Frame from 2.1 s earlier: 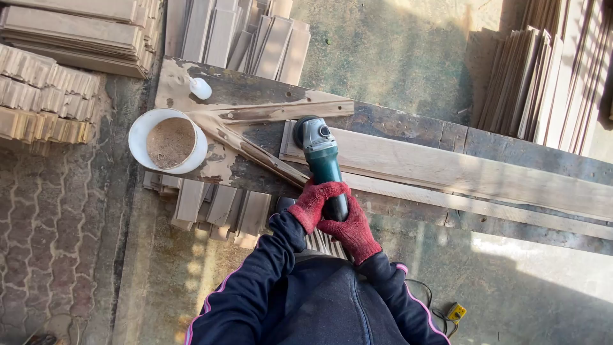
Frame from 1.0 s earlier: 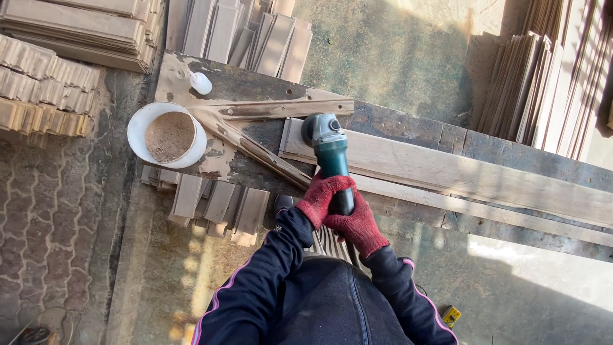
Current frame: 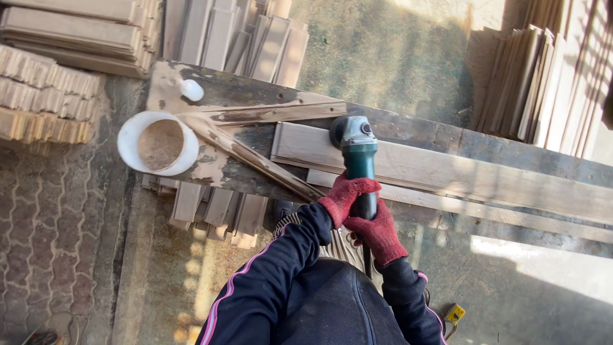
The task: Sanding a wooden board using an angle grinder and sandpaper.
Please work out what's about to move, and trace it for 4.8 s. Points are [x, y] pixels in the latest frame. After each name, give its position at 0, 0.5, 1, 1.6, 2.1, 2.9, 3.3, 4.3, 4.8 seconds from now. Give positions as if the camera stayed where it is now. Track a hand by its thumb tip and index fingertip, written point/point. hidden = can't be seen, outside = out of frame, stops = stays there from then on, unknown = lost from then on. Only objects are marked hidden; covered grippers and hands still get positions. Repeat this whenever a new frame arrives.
teal angle grinder: [359, 161] [450, 198] [405, 189] [404, 193] [362, 185] [389, 180] [348, 174] [329, 162] [367, 171]
left hand: [380, 187]/[371, 175] [462, 229]/[448, 212] [423, 219]/[410, 203] [416, 217]/[405, 204] [384, 204]/[368, 197] [406, 202]/[395, 192] [369, 192]/[358, 184] [349, 184]/[340, 175] [384, 193]/[375, 184]
right hand: [342, 222]/[358, 211] [411, 243]/[425, 239] [378, 243]/[394, 231] [370, 243]/[386, 238] [346, 244]/[365, 226] [363, 236]/[381, 227] [334, 232]/[353, 216] [313, 223]/[332, 212] [341, 228]/[359, 219]

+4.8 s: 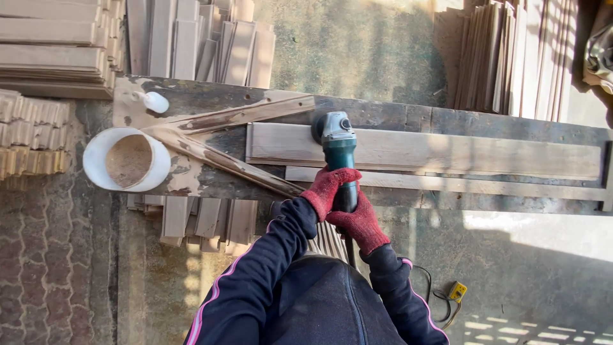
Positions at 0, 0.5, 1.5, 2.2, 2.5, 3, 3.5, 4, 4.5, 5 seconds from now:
teal angle grinder: [339, 156] [449, 184] [319, 172] [333, 170] [294, 167] [290, 169] [345, 162] [344, 158] [290, 160] [358, 164]
left hand: [358, 174]/[350, 168] [465, 209]/[449, 197] [340, 191]/[331, 182] [354, 188]/[344, 181] [324, 180]/[315, 176] [317, 184]/[309, 177] [365, 182]/[357, 174] [363, 176]/[353, 169] [314, 172]/[306, 169] [380, 180]/[366, 175]
right hand: [323, 216]/[340, 205] [416, 230]/[428, 227] [308, 239]/[325, 222] [321, 232]/[337, 217] [295, 231]/[311, 208] [292, 231]/[306, 210] [334, 221]/[349, 209] [333, 219]/[349, 207] [286, 225]/[303, 204] [351, 222]/[365, 205]

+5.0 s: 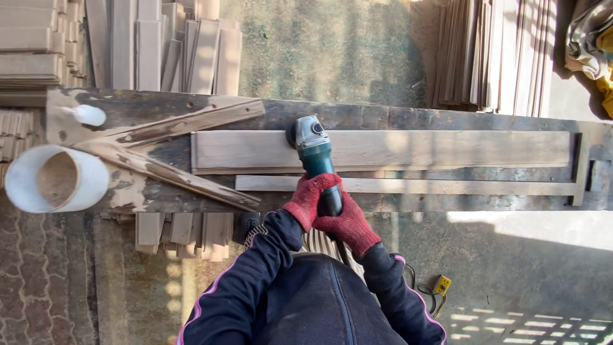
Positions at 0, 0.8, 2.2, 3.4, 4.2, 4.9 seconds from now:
teal angle grinder: [317, 161] [405, 165] [341, 181] [280, 166] [314, 163] [354, 161]
left hand: [339, 176]/[330, 171] [428, 186]/[413, 177] [368, 198]/[356, 190] [308, 177]/[300, 175] [338, 178]/[328, 174] [377, 177]/[365, 173]
right hand: [309, 221]/[326, 202] [390, 225]/[403, 214] [339, 246]/[351, 222] [281, 229]/[297, 209] [316, 226]/[329, 209] [347, 224]/[361, 211]

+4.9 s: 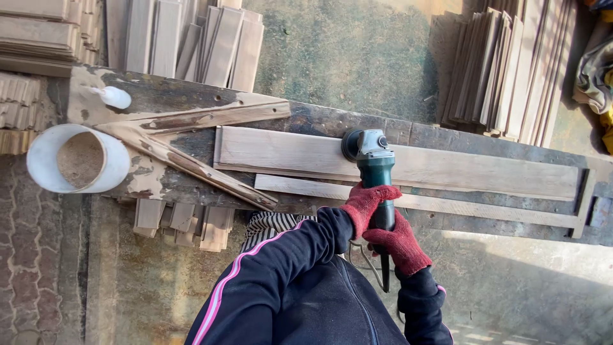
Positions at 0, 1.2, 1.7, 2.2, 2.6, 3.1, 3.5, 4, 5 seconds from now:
teal angle grinder: [374, 173] [359, 173] [392, 179] [292, 162] [285, 162] [397, 181] [372, 180] [266, 168] [296, 175]
left hand: [397, 193]/[382, 186] [383, 191]/[370, 182] [409, 202]/[404, 194] [315, 179]/[307, 173] [308, 177]/[302, 173] [416, 205]/[403, 196] [393, 205]/[380, 192] [293, 184]/[285, 177] [322, 195]/[312, 185]
right hand: [360, 235]/[374, 224] [350, 237]/[365, 223] [384, 240]/[385, 224] [291, 230]/[305, 214] [284, 230]/[299, 214] [375, 239]/[387, 230] [353, 244]/[366, 232] [267, 236]/[282, 215] [296, 241]/[309, 223]

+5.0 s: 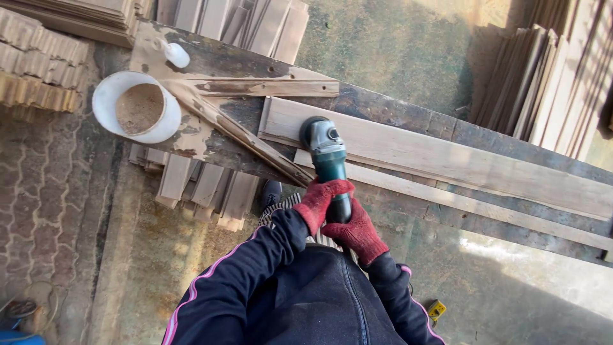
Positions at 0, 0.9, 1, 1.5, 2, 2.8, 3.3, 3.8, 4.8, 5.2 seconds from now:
teal angle grinder: [329, 165] [335, 166] [321, 162] [322, 152] [317, 153] [437, 183] [334, 160] [323, 166] [341, 174] [385, 187]
left hand: [353, 187]/[342, 178] [357, 184]/[347, 177] [347, 179]/[335, 174] [349, 164]/[340, 162] [344, 165]/[335, 161] [452, 209]/[444, 198] [357, 179]/[347, 172] [351, 179]/[341, 175] [363, 197]/[354, 190] [402, 213]/[392, 204]
right hand: [321, 229]/[335, 214] [328, 233]/[340, 216] [315, 230]/[329, 211] [323, 215]/[336, 200] [324, 216]/[336, 200] [413, 237]/[416, 228] [333, 226]/[347, 210] [325, 232]/[339, 210] [330, 234]/[344, 212] [359, 244]/[375, 236]

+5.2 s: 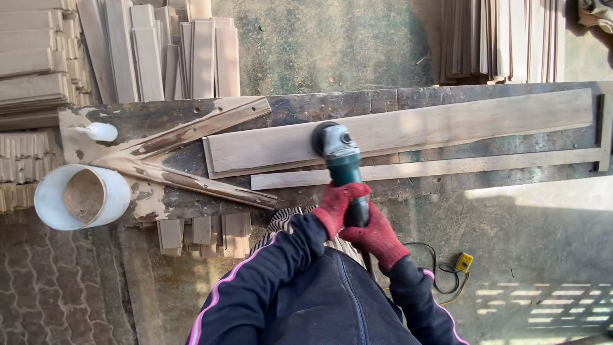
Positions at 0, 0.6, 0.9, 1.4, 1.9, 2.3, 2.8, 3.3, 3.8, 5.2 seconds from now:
teal angle grinder: [344, 170] [286, 174] [320, 172] [334, 156] [441, 145] [389, 156] [448, 154] [441, 152] [424, 159] [511, 177]
long wide wooden board: [399, 131] [399, 131] [399, 131] [399, 131] [399, 131] [399, 131] [399, 131] [399, 131] [399, 131] [367, 155]
left hand: [368, 189]/[359, 181] [316, 189]/[306, 184] [347, 190]/[337, 183] [357, 170]/[344, 167] [461, 161]/[443, 156] [414, 165]/[395, 165] [468, 173]/[450, 167] [463, 172]/[446, 164] [448, 177]/[428, 172] [353, 144]/[351, 129]
right hand: [337, 235]/[351, 219] [294, 243]/[310, 207] [316, 238]/[332, 217] [343, 226]/[353, 198] [437, 207]/[446, 196] [411, 216]/[409, 191] [443, 212]/[451, 203] [437, 210]/[442, 199] [432, 216]/[432, 200] [513, 217]/[490, 184]

